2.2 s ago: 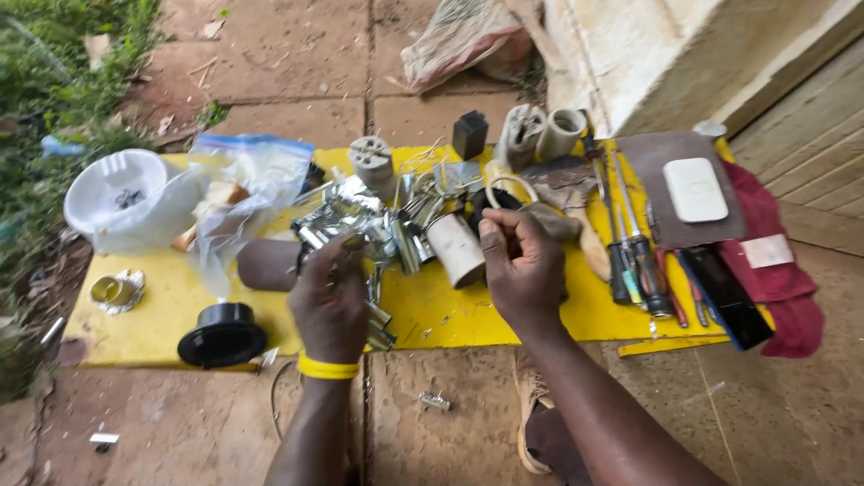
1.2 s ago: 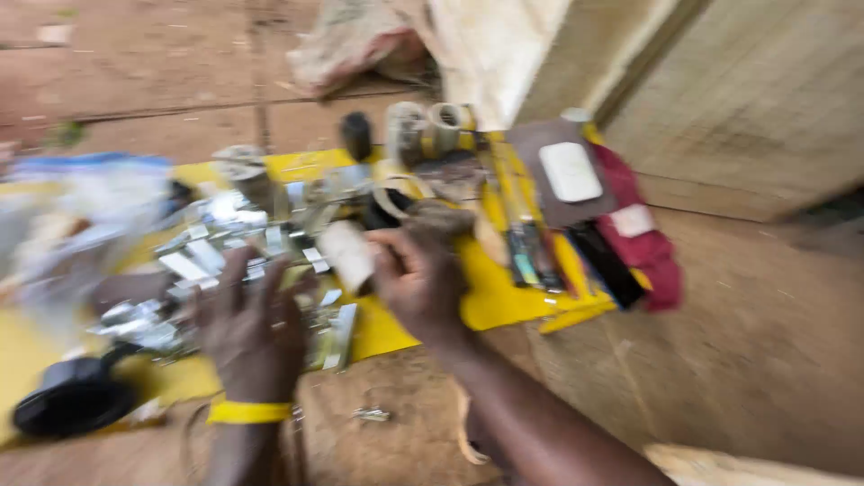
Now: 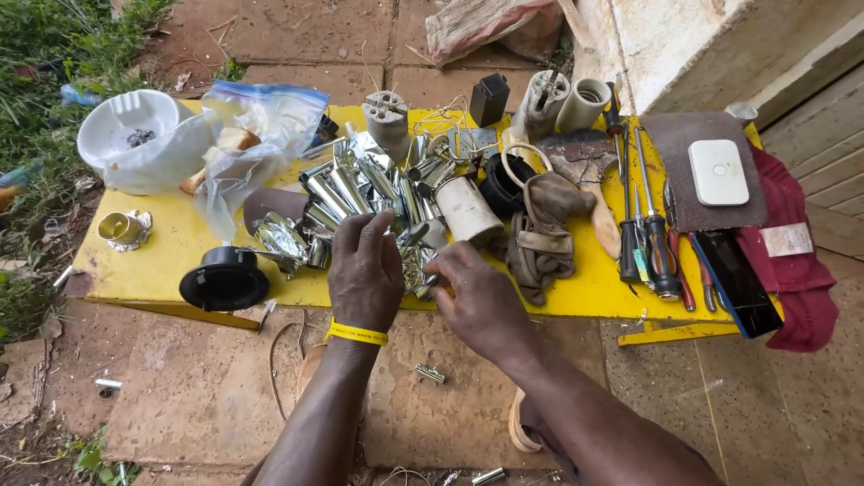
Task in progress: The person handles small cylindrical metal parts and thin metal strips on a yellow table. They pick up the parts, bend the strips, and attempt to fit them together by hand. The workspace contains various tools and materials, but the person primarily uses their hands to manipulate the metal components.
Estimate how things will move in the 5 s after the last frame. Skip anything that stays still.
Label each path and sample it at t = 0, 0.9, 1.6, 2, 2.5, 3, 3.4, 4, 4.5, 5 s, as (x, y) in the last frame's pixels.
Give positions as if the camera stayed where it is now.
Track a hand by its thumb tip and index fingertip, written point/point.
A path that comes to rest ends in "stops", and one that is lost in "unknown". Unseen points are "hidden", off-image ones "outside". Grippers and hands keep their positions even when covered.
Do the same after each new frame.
curled shiny foil strips: hidden (435, 286) (467, 249) (452, 233) (444, 231) (457, 229) (439, 237) (448, 237) (448, 237) (422, 226)
left hand: (386, 236)/(390, 212) (348, 236)/(371, 206) (398, 238)/(403, 213) (440, 253)/(439, 222) (438, 242)/(432, 214) (410, 228)/(414, 221) (399, 224)/(407, 190) (436, 233)/(442, 229) (441, 232)/(438, 239) (400, 218)/(416, 235)
right hand: (435, 290)/(422, 275) (450, 306)/(440, 278) (479, 242)/(474, 241) (481, 237)/(467, 237) (457, 236)/(452, 211) (477, 223)/(479, 196) (479, 222)/(471, 206) (473, 226)/(473, 192) (447, 239)/(458, 205) (477, 219)/(473, 206)

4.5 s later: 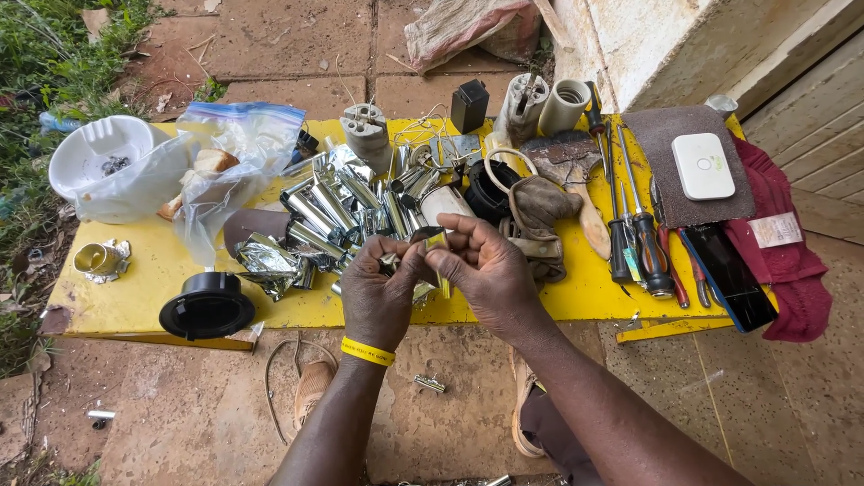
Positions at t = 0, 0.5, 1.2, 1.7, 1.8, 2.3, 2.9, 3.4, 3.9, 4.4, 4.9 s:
curled shiny foil strips: (432, 250) (404, 241) (334, 234) (322, 241) (322, 239) (385, 254) (337, 250) (368, 253) (376, 246) (347, 244) (381, 258)
left hand: (425, 245)/(422, 252) (381, 234)/(400, 250) (324, 233)/(332, 230) (314, 239)/(325, 230) (312, 241)/(324, 231) (422, 262)/(413, 247) (349, 235)/(364, 239) (392, 256)/(384, 224) (384, 245)/(401, 240) (352, 240)/(363, 246) (387, 256)/(393, 246)
right hand: (431, 253)/(441, 216) (460, 230)/(457, 217) (408, 284)/(405, 277) (408, 281)/(400, 272) (408, 274)/(403, 271) (393, 260)/(389, 266) (411, 287)/(390, 241) (412, 251)/(400, 247) (407, 263)/(399, 229) (376, 227)/(404, 246) (207, 159)/(233, 144)

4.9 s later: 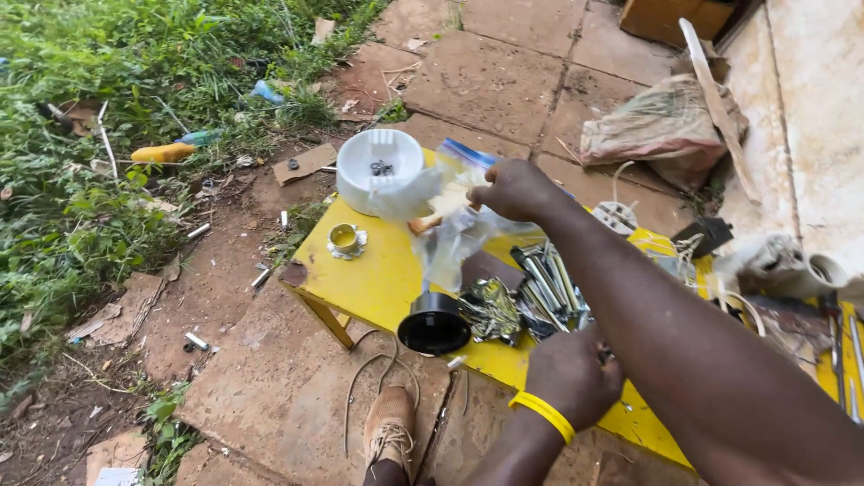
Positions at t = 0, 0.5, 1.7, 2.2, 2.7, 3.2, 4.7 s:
piece of bread: (448, 207) (443, 211) hidden hidden hidden (472, 210) (471, 222)
curled shiny foil strips: (603, 352) (601, 345) (573, 338) (565, 333) (553, 322) (566, 321) (574, 324)
left hand: (619, 357)/(614, 345) (617, 348)/(608, 335) (601, 335)/(566, 345) (594, 326)/(558, 342) (574, 311)/(551, 326) (583, 317)/(561, 327) (560, 305)/(588, 331)
right hand: (467, 197)/(502, 197) (464, 220)/(468, 208) outside/(841, 356) unknown

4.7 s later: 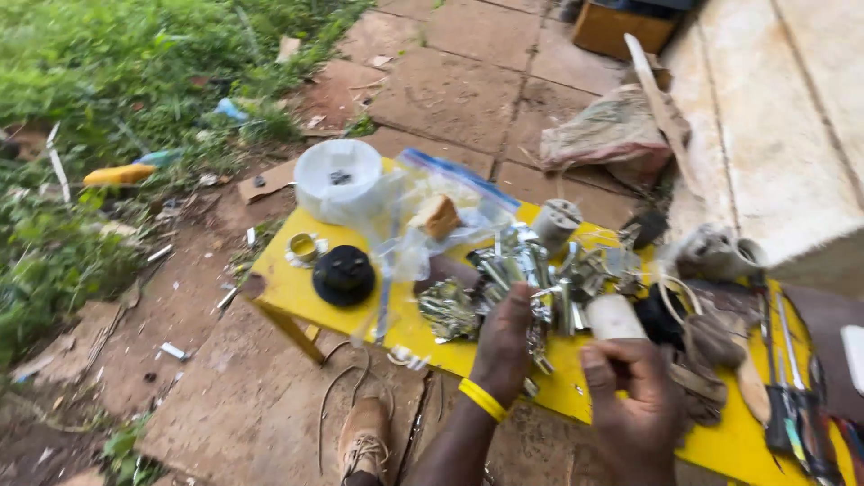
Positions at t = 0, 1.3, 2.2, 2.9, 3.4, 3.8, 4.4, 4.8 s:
black square plastic casing: (645, 227) (645, 227) (645, 227) (688, 231) (660, 365) (650, 383) (663, 389) (635, 385)
curled shiny foil strips: (532, 300) (590, 321) (585, 337) hidden hidden hidden hidden hidden
left hand: (517, 282)/(547, 306) (582, 311)/(595, 305) (568, 348)/(600, 311) (626, 341)/(601, 285) (647, 374)/(640, 321) (661, 401)/(647, 354) (637, 406)/(634, 402) (583, 349)/(586, 341)
right hand: (587, 348)/(591, 344) (619, 341)/(611, 330) (693, 296)/(698, 299) (715, 234)/(714, 221) (697, 340)/(654, 389) (661, 339)/(634, 370) (682, 413)/(669, 380) (654, 405)/(665, 385)

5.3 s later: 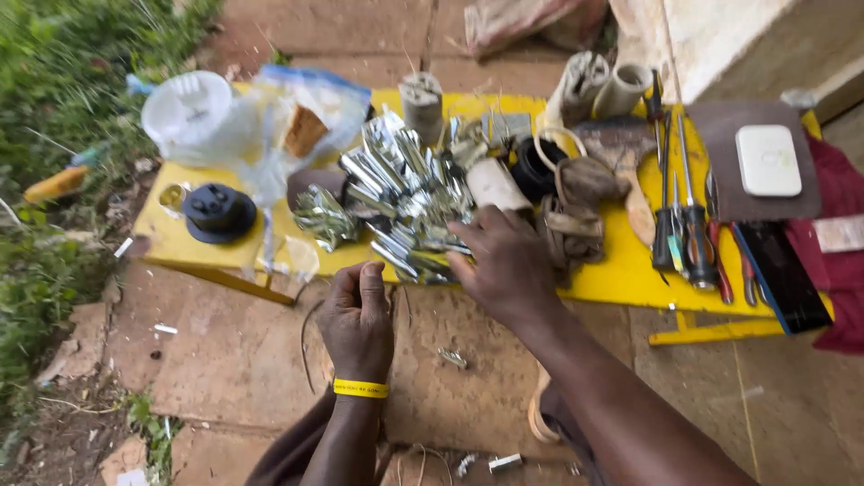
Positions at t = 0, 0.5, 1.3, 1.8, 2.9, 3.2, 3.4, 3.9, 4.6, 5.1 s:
rolled silver foil pieces: (505, 463) (505, 463) (495, 463) (461, 449) (427, 259) (417, 274) (424, 289) (367, 241) (375, 251) (396, 244)
left hand: (369, 264)/(381, 269) (405, 245)/(410, 260) (415, 276)/(412, 300) (421, 263)/(405, 292) (423, 260)/(429, 253) (421, 266)/(413, 219) (425, 285)/(427, 249) (376, 245)/(360, 242) (378, 249)/(372, 245) (397, 255)/(393, 231)
right hand: (451, 256)/(452, 236) (465, 253)/(454, 221) (512, 456)/(507, 454) (476, 449)/(479, 440) (444, 257)/(443, 249) (435, 265)/(434, 252) (436, 278)/(432, 266) (469, 260)/(467, 245) (453, 240)/(450, 234) (463, 220)/(473, 216)

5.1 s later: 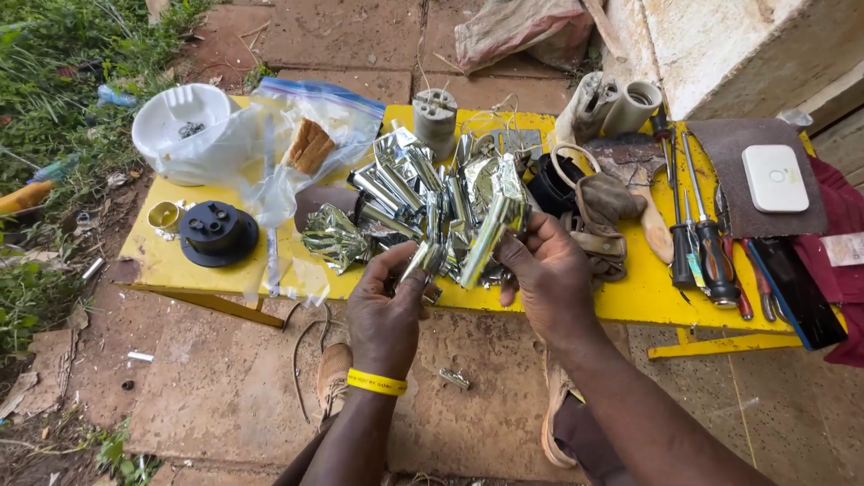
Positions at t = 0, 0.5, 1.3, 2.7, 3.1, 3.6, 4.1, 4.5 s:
rolled silver foil pieces: (421, 261) (451, 264) (459, 268) (455, 274) (448, 281) (450, 275) (448, 284) (432, 281)
left hand: (420, 271)/(414, 247) (431, 272)/(440, 246) (437, 290)/(450, 256) (417, 278)/(440, 248) (416, 277)/(438, 246) (433, 305)/(430, 236) (441, 314)/(438, 233) (420, 289)/(426, 263)
right hand: (493, 235)/(502, 230) (464, 262)/(481, 261) (484, 249)/(472, 212) (486, 257)/(469, 219) (471, 259)/(456, 231) (470, 246)/(463, 239) (455, 257)/(461, 240) (445, 266)/(449, 235)

